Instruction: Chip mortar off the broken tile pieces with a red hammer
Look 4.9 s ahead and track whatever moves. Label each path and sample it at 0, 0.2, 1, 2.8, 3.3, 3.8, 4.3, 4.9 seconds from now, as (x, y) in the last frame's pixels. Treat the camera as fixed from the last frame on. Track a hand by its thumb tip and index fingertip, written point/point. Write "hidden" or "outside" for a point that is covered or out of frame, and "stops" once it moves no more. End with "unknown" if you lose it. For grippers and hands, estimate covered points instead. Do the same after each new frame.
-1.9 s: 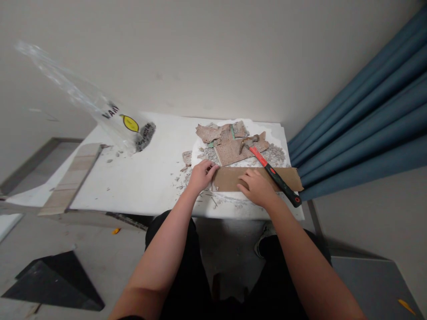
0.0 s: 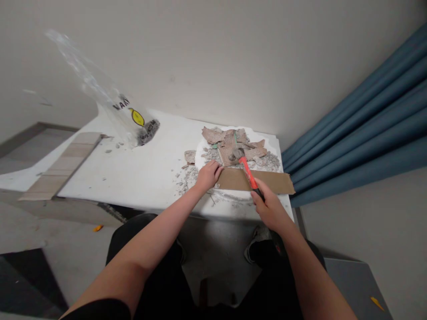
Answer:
red and black claw hammer: (254, 186) (254, 186) (248, 188) hidden hidden (249, 187) (248, 187) (245, 186)
right hand: (255, 193)/(251, 178) (250, 194)/(247, 176) (244, 193)/(242, 175) unknown

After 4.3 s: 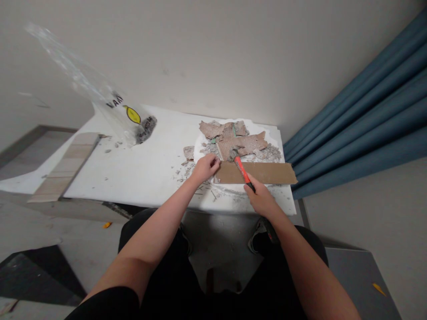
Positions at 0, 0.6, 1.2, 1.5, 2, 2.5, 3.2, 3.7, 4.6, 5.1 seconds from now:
red and black claw hammer: (248, 181) (244, 181) (239, 184) (238, 185) (243, 181) (245, 182) (248, 184) stops
left hand: (219, 163)/(216, 166) (219, 165)/(217, 168) (222, 176)/(217, 159) (224, 185)/(216, 154) (198, 170)/(196, 168) (196, 187)/(196, 186) (201, 168)/(202, 167) (222, 159)/(220, 162) stops
right hand: (245, 186)/(242, 170) (241, 187)/(239, 168) (237, 191)/(235, 174) (235, 192)/(234, 174) (242, 188)/(239, 171) unknown

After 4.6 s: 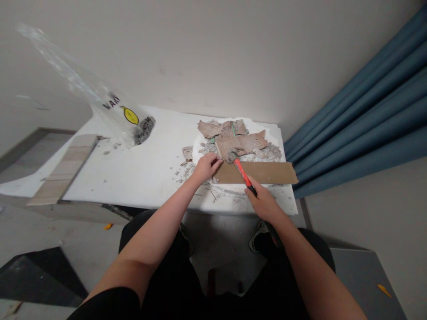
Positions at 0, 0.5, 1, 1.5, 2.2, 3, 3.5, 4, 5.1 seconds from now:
left hand: (221, 161)/(219, 164) (221, 161)/(219, 165) (221, 161)/(220, 165) (221, 161)/(220, 165) (221, 162)/(220, 166) (221, 162)/(220, 166) (221, 163)/(220, 167) (221, 163)/(220, 167) (226, 187)/(220, 164)
right hand: (246, 190)/(243, 173) (246, 190)/(243, 173) (246, 189)/(243, 173) (246, 189)/(243, 173) (243, 186)/(241, 166) (240, 188)/(239, 169) (238, 189)/(237, 169) (239, 188)/(237, 169) (237, 192)/(237, 173)

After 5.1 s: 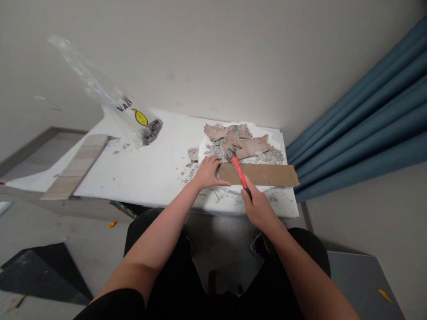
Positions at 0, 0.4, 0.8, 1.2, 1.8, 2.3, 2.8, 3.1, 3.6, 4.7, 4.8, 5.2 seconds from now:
red and black claw hammer: (245, 185) (253, 180) (257, 183) (257, 184) (258, 183) (258, 184) (258, 184) (258, 184) (258, 182) (246, 186) stops
left hand: (230, 187)/(224, 165) (227, 179)/(223, 161) (199, 183)/(198, 184) (196, 176)/(195, 174) (225, 159)/(224, 161) (228, 162)/(224, 163) (227, 162)/(225, 163) (227, 162)/(225, 163) (227, 163)/(227, 156) (226, 166)/(223, 153) (222, 166)/(220, 151) (204, 165)/(207, 157)
right hand: (242, 191)/(241, 174) (250, 186)/(250, 170) (256, 188)/(253, 174) (255, 189)/(253, 174) (255, 188)/(254, 174) (256, 188)/(254, 174) (256, 188)/(254, 174) (256, 188)/(254, 174) (256, 187)/(254, 171) (245, 190)/(244, 173) stops

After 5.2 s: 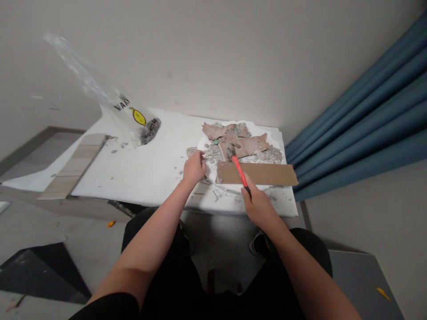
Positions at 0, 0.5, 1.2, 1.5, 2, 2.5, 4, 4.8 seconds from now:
red and black claw hammer: (245, 184) (242, 189) (262, 181) (258, 182) (257, 182) (257, 182) (248, 184) (250, 182)
left hand: (202, 165)/(205, 156) (199, 195)/(199, 194) (209, 167)/(211, 164) (228, 163)/(227, 166) (230, 160)/(223, 166) stops
right hand: (241, 190)/(242, 173) (241, 192)/(238, 176) (259, 184)/(257, 170) (257, 186)/(256, 171) (256, 187)/(255, 173) (255, 187)/(255, 174) (247, 188)/(246, 170) (247, 187)/(246, 169)

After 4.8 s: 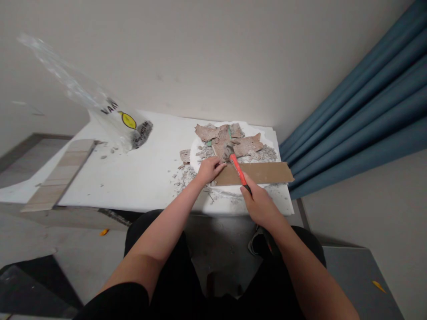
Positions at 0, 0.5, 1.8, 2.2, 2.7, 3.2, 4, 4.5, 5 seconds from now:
red and black claw hammer: (244, 183) (242, 184) (243, 183) (240, 187) (255, 182) (255, 185) stops
left hand: (226, 163)/(220, 169) (226, 164)/(220, 169) (224, 167)/(220, 164) (223, 187)/(219, 163) (199, 173)/(198, 171) (201, 189)/(202, 190) (187, 168)/(186, 169) (186, 185)/(186, 186) (213, 159)/(211, 159)
right hand: (242, 188)/(241, 170) (241, 189)/(240, 171) (241, 190)/(241, 172) (237, 194)/(237, 176) (253, 187)/(251, 172) (253, 189)/(252, 176) stops

